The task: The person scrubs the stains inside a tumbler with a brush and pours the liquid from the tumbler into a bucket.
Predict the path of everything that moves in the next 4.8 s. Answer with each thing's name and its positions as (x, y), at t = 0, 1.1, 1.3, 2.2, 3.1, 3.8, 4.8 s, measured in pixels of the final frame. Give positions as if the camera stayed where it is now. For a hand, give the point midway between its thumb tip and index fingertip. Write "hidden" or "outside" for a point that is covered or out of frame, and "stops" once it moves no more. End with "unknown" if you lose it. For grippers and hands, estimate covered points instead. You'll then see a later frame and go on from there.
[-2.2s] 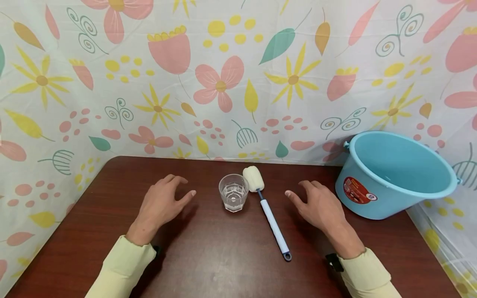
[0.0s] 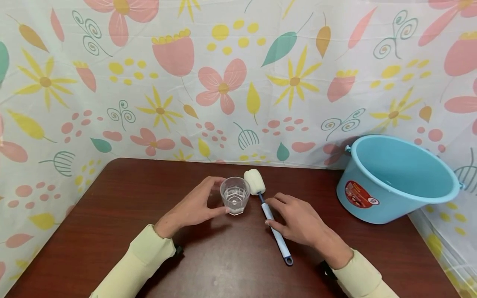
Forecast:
sponge brush with blue and white handle: (269, 216) (269, 216) (270, 216) (271, 215) (277, 203) (282, 198) (290, 182)
right hand: (273, 213) (276, 221) (277, 223) (278, 223) (288, 211) (291, 205) (304, 184)

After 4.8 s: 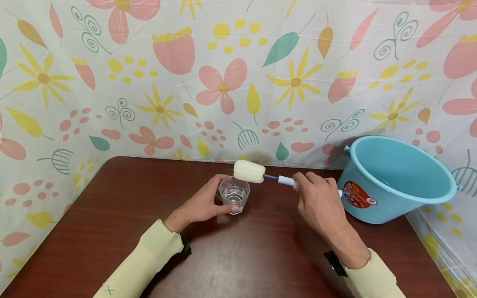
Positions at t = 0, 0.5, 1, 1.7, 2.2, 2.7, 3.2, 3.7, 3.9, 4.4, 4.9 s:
sponge brush with blue and white handle: (289, 182) (287, 182) (284, 178) (275, 174) (267, 174) (261, 171) (256, 169) (251, 169) (248, 169) (243, 170) (243, 170)
right hand: (303, 185) (300, 182) (295, 179) (285, 176) (279, 176) (273, 172) (269, 171) (261, 170) (259, 171) (255, 172) (255, 173)

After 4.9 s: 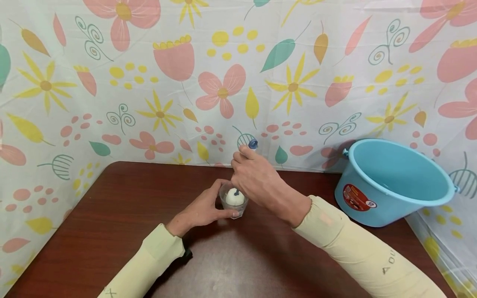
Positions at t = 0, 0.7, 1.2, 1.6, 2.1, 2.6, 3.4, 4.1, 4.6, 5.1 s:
sponge brush with blue and white handle: (242, 173) (241, 173) (244, 170) (246, 170) (247, 166) (247, 165) (245, 163) (249, 158) (252, 158) (254, 159)
right hand: (255, 176) (253, 174) (257, 168) (259, 168) (259, 164) (258, 161) (258, 160) (263, 158) (267, 160) (268, 161)

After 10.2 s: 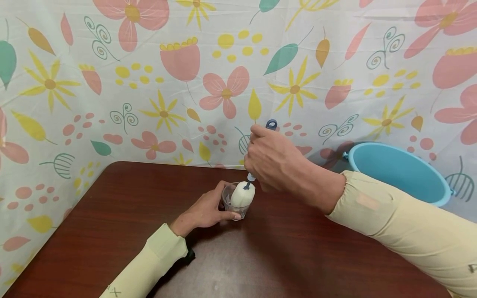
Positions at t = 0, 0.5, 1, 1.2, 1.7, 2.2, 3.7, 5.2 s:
sponge brush with blue and white handle: (256, 161) (252, 162) (248, 160) (247, 158) (245, 157) (248, 156) (248, 168) (244, 170)
right hand: (270, 166) (266, 164) (261, 161) (260, 161) (260, 158) (262, 157) (261, 172) (256, 173)

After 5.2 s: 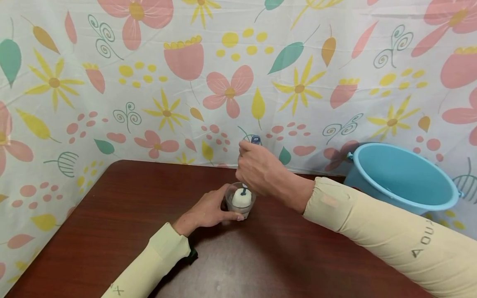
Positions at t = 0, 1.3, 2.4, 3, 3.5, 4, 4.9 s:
sponge brush with blue and white handle: (247, 170) (255, 157) (255, 157) (258, 159) (259, 160) (258, 161) (251, 163)
right hand: (260, 173) (268, 159) (267, 160) (271, 161) (274, 161) (274, 164) (263, 168)

